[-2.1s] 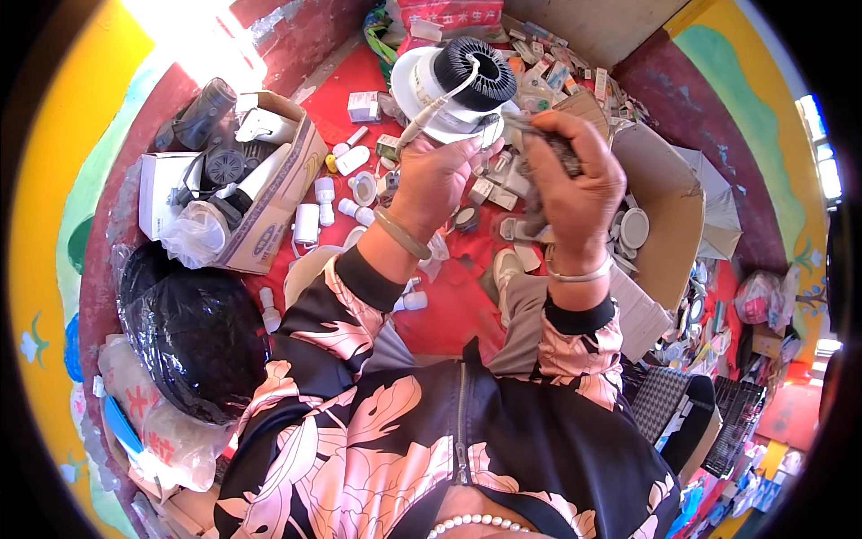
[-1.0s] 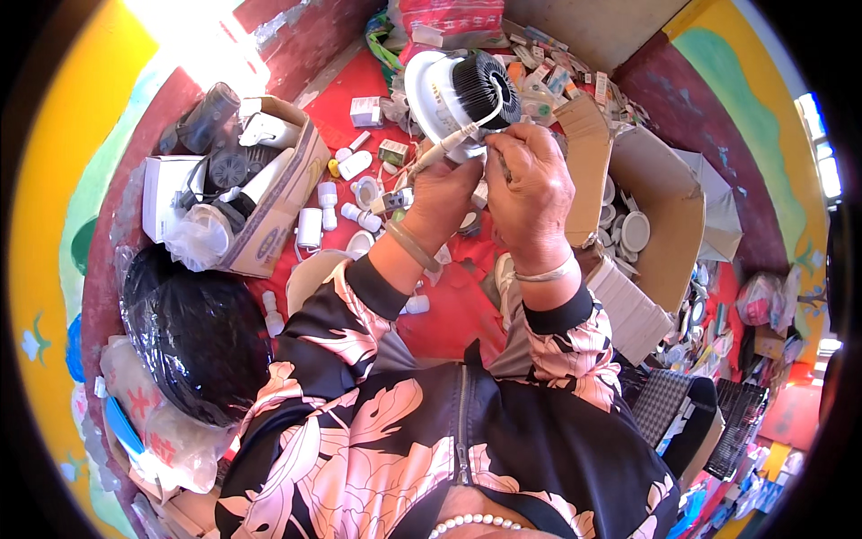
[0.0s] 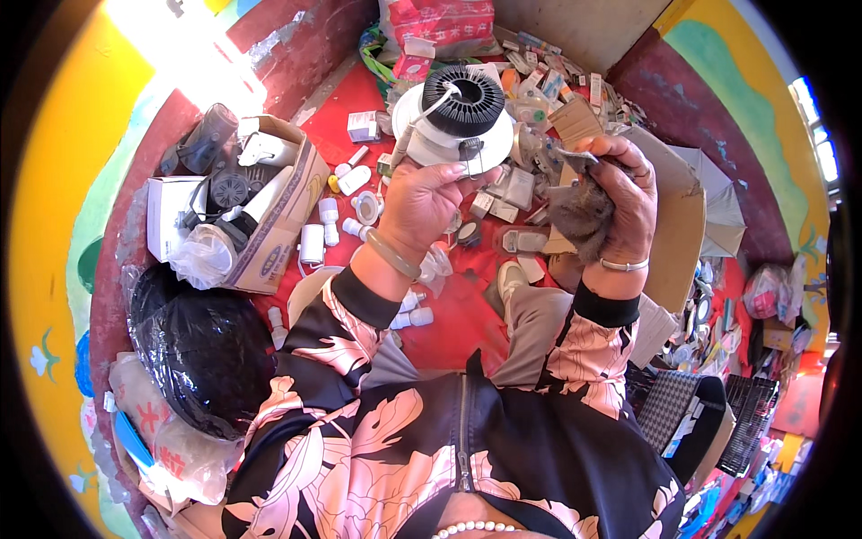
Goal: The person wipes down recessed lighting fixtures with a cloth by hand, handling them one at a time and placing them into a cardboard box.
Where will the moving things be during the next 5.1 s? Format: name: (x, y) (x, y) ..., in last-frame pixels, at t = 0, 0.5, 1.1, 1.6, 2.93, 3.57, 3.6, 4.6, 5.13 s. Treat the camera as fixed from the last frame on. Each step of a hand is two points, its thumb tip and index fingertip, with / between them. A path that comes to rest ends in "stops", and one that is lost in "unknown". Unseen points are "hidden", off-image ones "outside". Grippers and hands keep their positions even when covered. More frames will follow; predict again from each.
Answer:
white recessed light with black heat sink and wired driver: (454, 119) (468, 123) (451, 120) (447, 122) (459, 125) (480, 140) (476, 142) (439, 121) (450, 123)
gray-brown cloth: (580, 209) (564, 191) (558, 178) (486, 158) (456, 168) (595, 168) (589, 164) (463, 167) (482, 190)
left hand: (459, 168)/(459, 117) (453, 170)/(464, 124) (434, 168)/(436, 121) (452, 168)/(450, 124) (472, 180)/(475, 152) (439, 184)/(457, 134) (435, 186)/(456, 136) (416, 172)/(437, 129) (427, 182)/(449, 133)
right hand: (599, 165)/(597, 146) (553, 154)/(554, 137) (576, 140)/(573, 130) (498, 163)/(501, 132) (470, 187)/(458, 159) (636, 141)/(627, 120) (633, 139)/(623, 119) (487, 187)/(476, 173) (489, 178)/(500, 150)

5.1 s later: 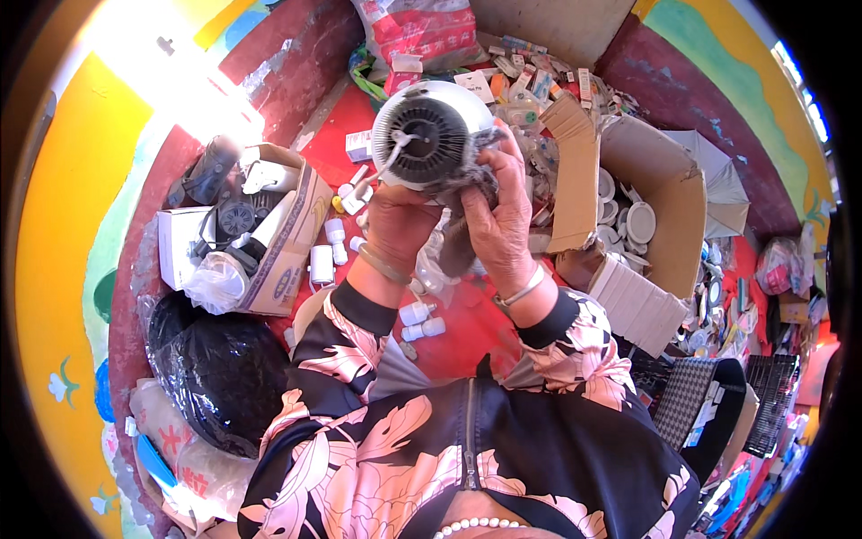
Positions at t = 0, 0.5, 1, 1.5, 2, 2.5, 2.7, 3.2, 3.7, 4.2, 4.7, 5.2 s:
white recessed light with black heat sink and wired driver: (431, 136) (475, 176) (484, 201) (472, 204) (527, 141) (538, 138) (513, 149) (438, 146) (412, 137) (434, 142) (450, 149) (416, 148)
gray-brown cloth: (467, 195) (531, 216) (545, 218) (537, 220) (554, 208) (524, 215) (510, 229) (524, 194) (523, 155) (470, 205) (483, 208) (455, 203)
left hand: (416, 194)/(432, 146) (462, 207)/(471, 177) (466, 231)/(470, 197) (449, 230)/(457, 203) (481, 223)/(485, 188) (407, 151)/(453, 138) (414, 147)/(476, 136) (417, 138)/(442, 132) (404, 139)/(419, 129) (445, 157)/(447, 136) (447, 163)/(456, 150) (400, 145)/(424, 147)
right hand: (473, 184)/(479, 156) (533, 149)/(529, 130) (541, 175)/(527, 156) (540, 181)/(522, 162) (585, 149)/(579, 130) (581, 160)/(554, 140) (545, 155)/(522, 144) (543, 147)/(531, 141) (548, 139)/(551, 127) (495, 158)/(478, 139) (489, 159)/(480, 160) (468, 162)/(461, 160)

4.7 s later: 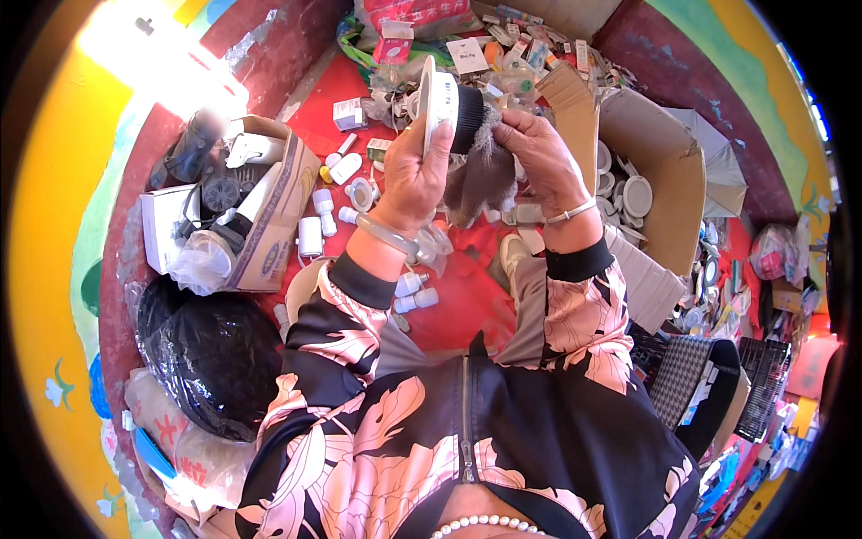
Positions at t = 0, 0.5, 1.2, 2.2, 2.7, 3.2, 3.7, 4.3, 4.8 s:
white recessed light with black heat sink and wired driver: (447, 112) (410, 111) (438, 110) (403, 100) (373, 97) (357, 94) (375, 96) (387, 94) (383, 94)
gray-brown cloth: (481, 175) (451, 169) (479, 174) (459, 177) (447, 188) (415, 172) (447, 180) (461, 154) (465, 151)
left hand: (445, 127)/(454, 113) (393, 108)/(419, 110) (427, 117)/(445, 110) (383, 96)/(406, 86) (339, 97)/(362, 80) (323, 90)/(346, 71) (354, 91)/(371, 73) (365, 94)/(383, 76) (359, 95)/(377, 78)
right hand: (489, 124)/(479, 124) (466, 126)/(458, 125) (478, 121)/(467, 120) (477, 120)/(458, 125) (449, 139)/(436, 146) (461, 137)/(432, 138) (465, 135)/(446, 133) (490, 125)/(476, 123) (490, 135)/(475, 119)

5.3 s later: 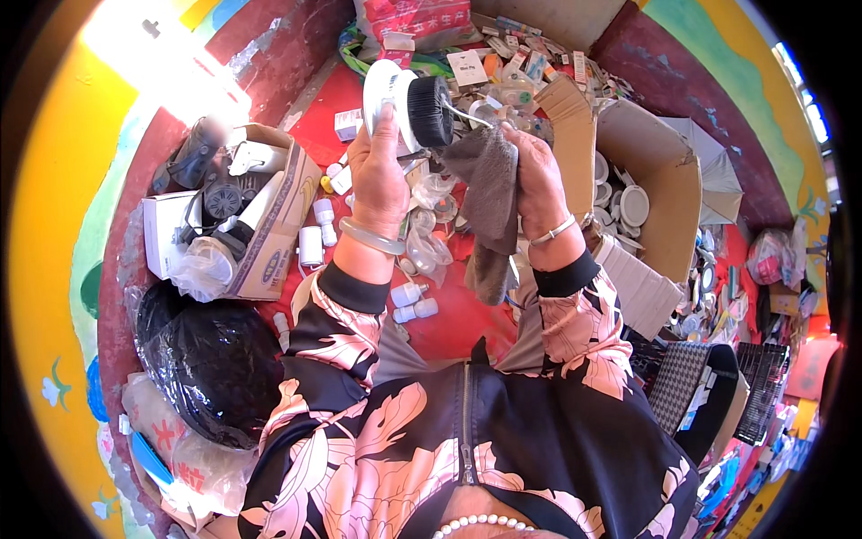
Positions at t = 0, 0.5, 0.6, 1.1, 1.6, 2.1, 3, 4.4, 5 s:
white recessed light with black heat sink and wired driver: (408, 109) (410, 109) (414, 111) (364, 115) (338, 235) (348, 349) (369, 379) (372, 387) (380, 394)
gray-brown cloth: (490, 195) (474, 168) (488, 187) (455, 170) (455, 267) (467, 342) (423, 389) (465, 389) (481, 369)
left hand: (384, 107)/(402, 94) (387, 106)/(407, 91) (391, 107)/(411, 92) (326, 124)/(347, 99) (295, 256)/(315, 210) (309, 365)/(324, 335) (412, 367)/(412, 365) (452, 385)/(455, 374) (437, 402)/(437, 392)
right hand: (505, 129)/(491, 137) (495, 136)/(483, 135) (500, 130)/(487, 137) (486, 158)/(468, 154) (435, 215)/(413, 218) (428, 327)/(422, 324) (419, 373)/(419, 350) (463, 375)/(463, 356) (485, 336)/(484, 333)

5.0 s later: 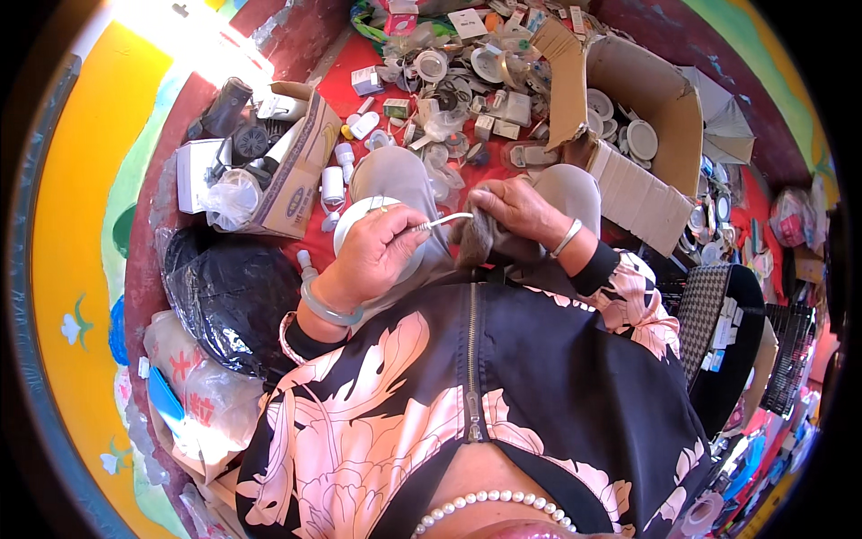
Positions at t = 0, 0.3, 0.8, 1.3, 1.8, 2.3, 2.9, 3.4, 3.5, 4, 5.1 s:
white recessed light with black heat sink and wired driver: (369, 226) (365, 222) (403, 251) (420, 250) (418, 250) (369, 233) (358, 233) (415, 248) (347, 237) (351, 234) (401, 252)
gray-brown cloth: (478, 239) (475, 211) (616, 149) (524, 145) (469, 176) (475, 150) (454, 179) (501, 186) (498, 205) (505, 220) (482, 179)
left hand: (424, 238)/(423, 228) (457, 226)/(453, 220) (426, 184)/(453, 183) (407, 177)/(442, 184) (416, 174)/(441, 170) (474, 200)/(443, 147) (462, 210)/(459, 173) (447, 195)/(430, 170) (450, 201)/(439, 176) (461, 217)/(453, 187) (421, 188)/(397, 161)
right hand: (476, 197)/(479, 205) (479, 181)/(487, 175) (684, 155)/(658, 117) (560, 139)/(524, 132) (486, 199)/(466, 144) (493, 159)/(477, 142) (473, 180)/(464, 159) (510, 150)/(479, 145) (499, 165)/(473, 154) (492, 190)/(478, 179) (506, 119)/(474, 127)

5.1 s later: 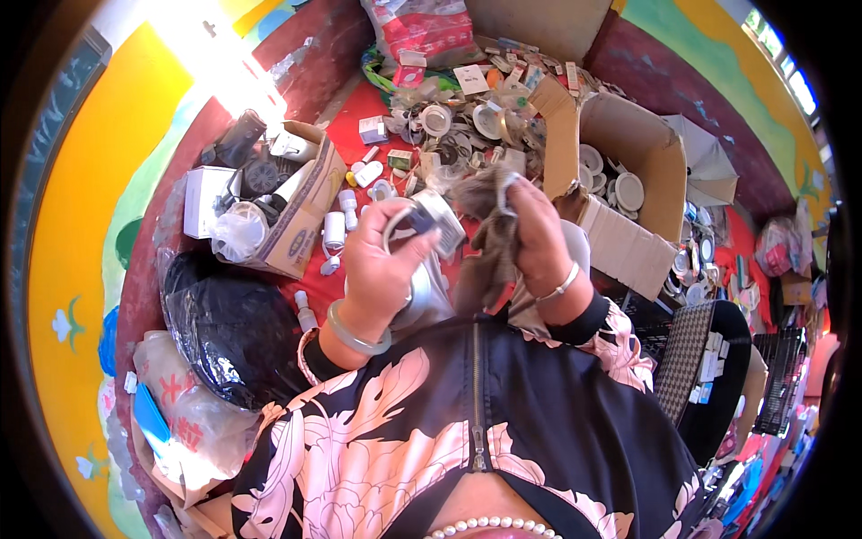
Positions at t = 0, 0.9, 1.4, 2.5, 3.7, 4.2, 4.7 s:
white recessed light with black heat sink and wired driver: (415, 294) (356, 278) (404, 296) (362, 281) (374, 277) (369, 278) (380, 282)
gray-brown cloth: (488, 232) (475, 239) (507, 201) (461, 216) (504, 251) (522, 252) (484, 230)
left hand: (436, 238)/(416, 212) (451, 251)/(430, 227) (442, 226)/(438, 207) (447, 236)/(442, 208) (467, 248)/(467, 214) (456, 234)/(453, 203) (468, 244)/(468, 202)
right hand: (511, 179)/(483, 185) (470, 205)/(443, 206) (516, 152)/(495, 150) (459, 179)/(467, 150) (512, 191)/(483, 185) (547, 172)/(518, 164) (489, 208)/(483, 176)

